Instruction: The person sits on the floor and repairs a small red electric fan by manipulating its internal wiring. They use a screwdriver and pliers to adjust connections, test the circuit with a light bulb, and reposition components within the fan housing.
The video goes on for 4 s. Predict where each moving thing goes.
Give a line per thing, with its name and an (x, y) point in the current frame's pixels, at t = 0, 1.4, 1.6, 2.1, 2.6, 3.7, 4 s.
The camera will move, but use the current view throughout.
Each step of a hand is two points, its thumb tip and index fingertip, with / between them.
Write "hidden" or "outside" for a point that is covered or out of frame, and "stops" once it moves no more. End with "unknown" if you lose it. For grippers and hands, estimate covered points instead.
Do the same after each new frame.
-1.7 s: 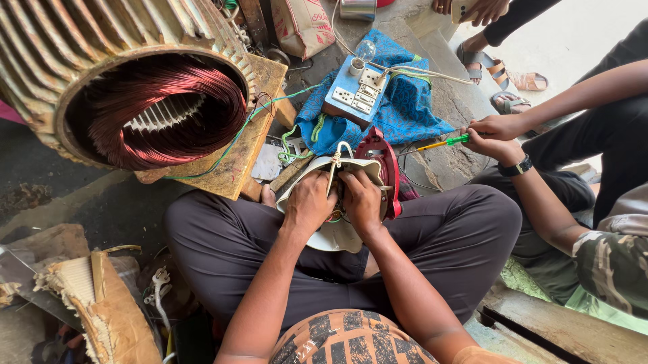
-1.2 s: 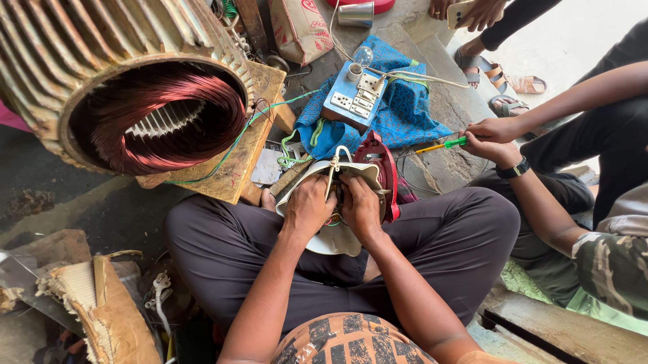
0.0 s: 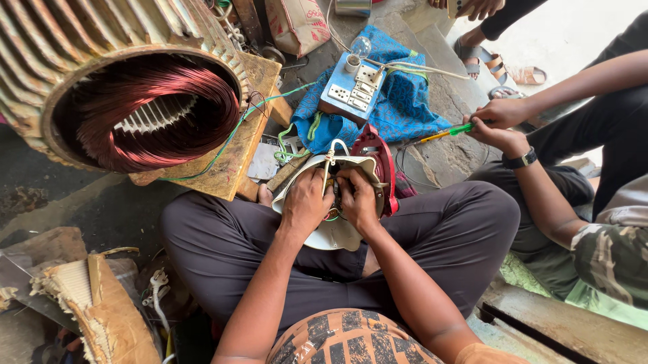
white plastic motor housing with wiring: (328, 201) (332, 195) (333, 194) (333, 195) (331, 189) (331, 151) (330, 153)
red round vented base cover: (378, 167) (378, 167) (378, 167) (378, 167) (378, 167) (383, 147) (383, 148)
left hand: (331, 187)/(324, 176) (333, 183)/(323, 175) (334, 182)/(325, 175) (334, 183)/(328, 173) (337, 164)/(323, 153) (332, 159)/(327, 151) (338, 162)/(335, 155)
right hand: (340, 179)/(341, 175) (342, 177)/(342, 174) (343, 177)/(340, 174) (343, 176)/(339, 174) (345, 188)/(358, 160) (380, 158)/(390, 144) (382, 158)/(393, 142)

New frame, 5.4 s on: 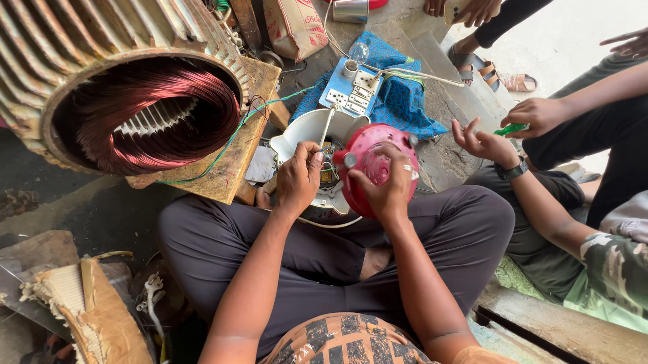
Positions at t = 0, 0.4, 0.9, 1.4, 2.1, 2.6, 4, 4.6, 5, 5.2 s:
red round vented base cover: (379, 170) (378, 173) (381, 166) (384, 157) (391, 150) (391, 151) (386, 157) (373, 156) (391, 155) (396, 147)
left hand: (320, 153)/(315, 150) (314, 150)/(314, 149) (313, 154)/(306, 138) (314, 154)/(314, 140) (327, 189)/(327, 140) (329, 181)/(336, 151) (350, 151)/(344, 133) (323, 128)/(323, 119) (341, 167)/(340, 152) (354, 183)/(343, 161)
right hand: (351, 171)/(378, 148) (347, 186)/(375, 151) (355, 201)/(369, 151) (357, 196)/(355, 155) (370, 195)/(361, 158) (372, 195)/(362, 158) (415, 152)/(423, 142) (418, 170)/(407, 143) (419, 140)/(420, 119) (425, 127)/(423, 102)

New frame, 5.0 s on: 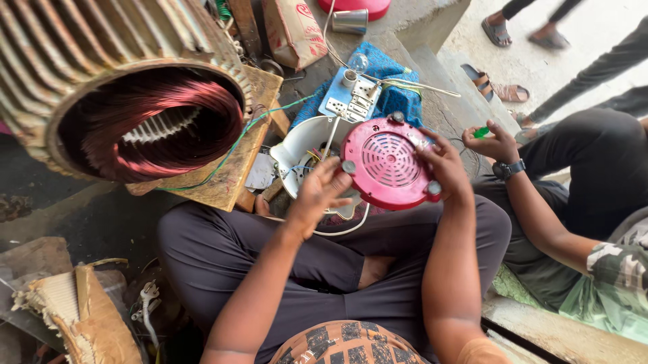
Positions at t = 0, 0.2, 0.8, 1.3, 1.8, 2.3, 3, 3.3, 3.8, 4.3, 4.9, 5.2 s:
white plastic motor housing with wiring: (317, 165) (317, 165) (317, 165) (317, 165) hidden hidden (334, 173) (347, 167) (347, 166) (342, 156) stops
red round vented base cover: (391, 163) (394, 155) (375, 151) (328, 173) (333, 161) (331, 167) (331, 170) (347, 153) (347, 154) (346, 165) (378, 203) (403, 223)
left hand: (342, 176)/(340, 160) (356, 191)/(343, 169) (322, 153)/(314, 138) (338, 142)/(330, 115) (364, 125)/(350, 106) (360, 129)/(346, 117) (360, 159)/(353, 124) (331, 139)/(300, 110) (324, 142)/(303, 117) (311, 159)/(311, 136) (358, 230)/(368, 193) (394, 263)/(402, 232)
right hand: (418, 148)/(419, 127) (425, 135)/(422, 111) (426, 141)/(431, 126) (360, 253)/(362, 234) (320, 250)/(308, 221) (392, 158)/(396, 154) (361, 194)/(371, 184) (365, 188)/(380, 187) (370, 192)/(377, 189) (379, 218)/(380, 202) (405, 168)/(394, 166) (415, 161)/(399, 172)

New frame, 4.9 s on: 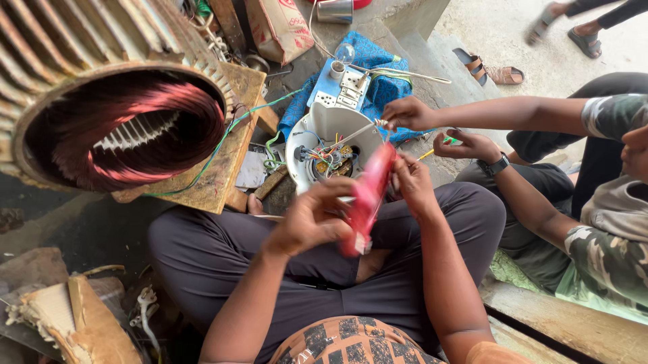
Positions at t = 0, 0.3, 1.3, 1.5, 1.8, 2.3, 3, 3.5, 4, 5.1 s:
red round vented base cover: (369, 198) (394, 217) (346, 207) stops
left hand: (346, 228)/(355, 190) (385, 259)/(393, 227) (308, 151)/(310, 145) (313, 151)/(314, 145) (318, 154)/(316, 148) (323, 155)/(321, 147) (326, 153)/(323, 146) (325, 150)/(321, 145) (323, 151)/(320, 145) (330, 155)/(326, 144)
right hand: (397, 161)/(386, 159) (406, 154)/(391, 165) (325, 134)/(319, 123) (339, 150)/(335, 142) (336, 152)/(329, 147) (336, 151)/(331, 147) (342, 153)/(334, 149) (340, 152)/(331, 145) (339, 148)/(335, 141) (339, 151)/(332, 138)

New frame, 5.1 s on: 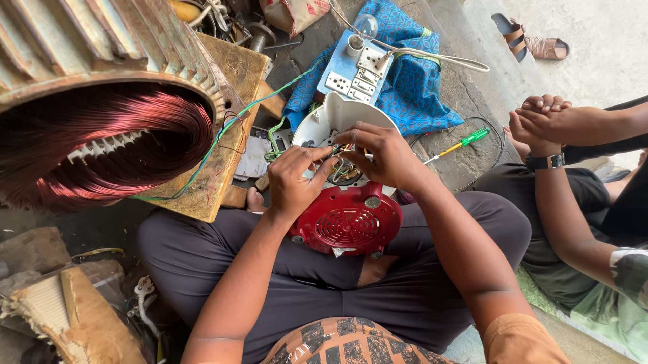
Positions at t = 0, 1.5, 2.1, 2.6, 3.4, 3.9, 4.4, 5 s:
white power cord with plug: hidden hidden hidden (275, 248) (260, 272) (254, 254) (201, 251) (203, 354)
left hand: (333, 160)/(328, 148) (285, 178)/(276, 156) (272, 219)/(270, 219) (270, 255)/(270, 242) (244, 273)/(229, 247) (207, 238)/(209, 229) (156, 243)/(140, 234) (170, 304)/(150, 286)
right hand: (343, 157)/(336, 142) (413, 131)/(417, 124) (419, 134)/(423, 122) (340, 231)/(310, 199) (298, 286)/(288, 274) (313, 261)/(307, 251) (281, 271)/(275, 260) (305, 307)/(303, 296)

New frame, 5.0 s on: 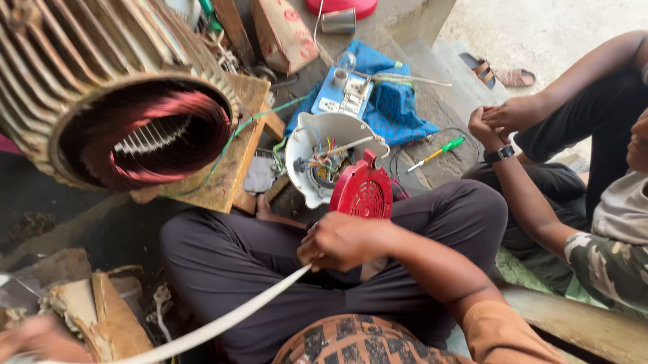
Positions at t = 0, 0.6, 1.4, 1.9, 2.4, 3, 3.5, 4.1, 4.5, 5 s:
red round vented base cover: (361, 197) (361, 197) (361, 197) (363, 196) (348, 210) (351, 221) stops
white power cord with plug: (228, 320) (344, 343) (401, 238) (498, 188) (464, 160) (428, 142) (391, 127) (417, 141) (415, 143) (411, 142)
left hand: (197, 282)/(182, 264) (310, 310)/(296, 317) (405, 228)/(386, 196) (345, 181)/(340, 154) (329, 190)/(334, 164) (332, 158)/(329, 156) (318, 159)/(317, 154) (327, 160)/(327, 155) (330, 161)/(325, 157) (337, 159)/(335, 158)
right hand: (316, 275)/(314, 266) (390, 332)/(324, 295) (422, 229)/(406, 206) (537, 69)/(539, 61) (459, 66)/(459, 71) (374, 130)/(370, 127) (332, 138)/(317, 125) (357, 159)/(352, 150) (350, 158)/(353, 150) (350, 154)/(346, 144)

